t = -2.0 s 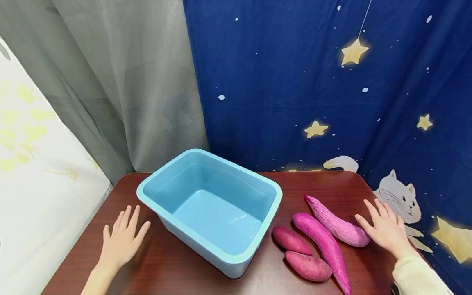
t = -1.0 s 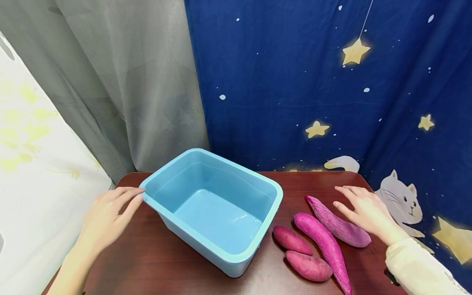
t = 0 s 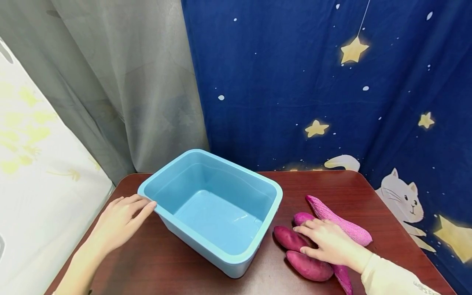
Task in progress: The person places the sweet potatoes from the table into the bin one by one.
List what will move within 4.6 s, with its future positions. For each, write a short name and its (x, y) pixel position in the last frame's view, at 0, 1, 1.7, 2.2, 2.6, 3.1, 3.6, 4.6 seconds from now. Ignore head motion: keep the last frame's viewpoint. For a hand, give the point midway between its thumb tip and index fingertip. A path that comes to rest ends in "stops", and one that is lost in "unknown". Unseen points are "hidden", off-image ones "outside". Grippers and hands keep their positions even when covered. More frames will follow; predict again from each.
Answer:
reddish-purple sweet potato: (308, 266) (306, 267) (304, 271) (304, 271) (304, 270) (305, 260) (309, 246) (319, 227)
right hand: (294, 241) (298, 266) (297, 271) (296, 271) (295, 270) (296, 262) (301, 248) (314, 228)

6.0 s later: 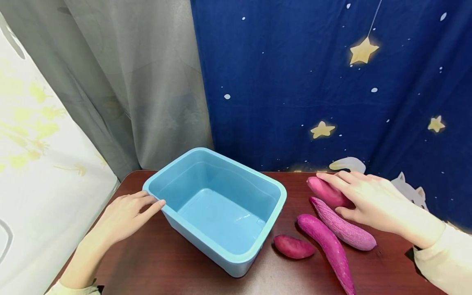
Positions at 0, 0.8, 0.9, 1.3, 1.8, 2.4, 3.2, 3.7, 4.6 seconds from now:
reddish-purple sweet potato: (329, 193) (305, 175) (300, 173) (282, 170) (264, 168) (243, 164) (215, 160) (204, 161) (192, 170)
right hand: (323, 192) (301, 175) (296, 173) (278, 170) (258, 168) (238, 163) (212, 161) (201, 164) (188, 171)

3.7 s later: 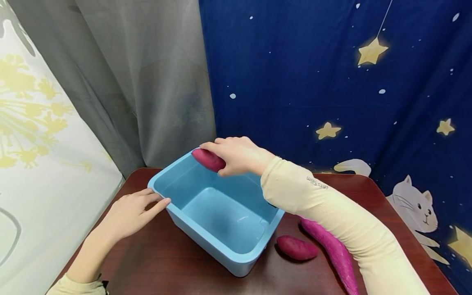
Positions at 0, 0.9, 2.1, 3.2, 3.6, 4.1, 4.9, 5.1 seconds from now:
reddish-purple sweet potato: (209, 161) (197, 169) (201, 195) (206, 212) (207, 214) (207, 215) (221, 215) (221, 215)
right hand: (207, 163) (193, 171) (197, 198) (207, 218) (209, 220) (211, 222) (200, 205) (200, 202)

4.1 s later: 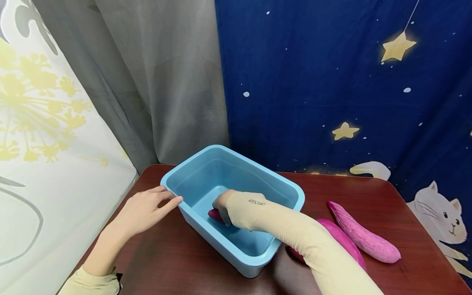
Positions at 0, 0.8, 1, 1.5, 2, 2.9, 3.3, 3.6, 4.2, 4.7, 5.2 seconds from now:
reddish-purple sweet potato: (218, 216) (232, 218) stops
right hand: (221, 223) (211, 205) (211, 202) (211, 197) (214, 191) (232, 184) (246, 180) (258, 178) (288, 170) (311, 175) (326, 189)

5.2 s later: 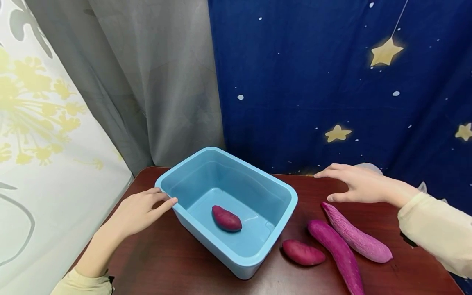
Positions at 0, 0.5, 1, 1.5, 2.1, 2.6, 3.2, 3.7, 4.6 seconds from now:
right hand: (318, 189) (319, 208) (313, 225) (307, 237) (300, 248) (294, 253) (292, 257) (293, 256) (297, 252)

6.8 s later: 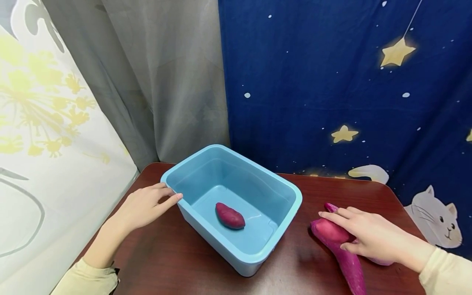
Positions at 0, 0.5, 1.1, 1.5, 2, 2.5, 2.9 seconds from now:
reddish-purple sweet potato: (335, 230) (339, 223) (340, 215) (336, 203) (325, 182) (308, 166) (295, 159)
right hand: (327, 231) (332, 223) (328, 215) (326, 201) (318, 183) (300, 167) (287, 159)

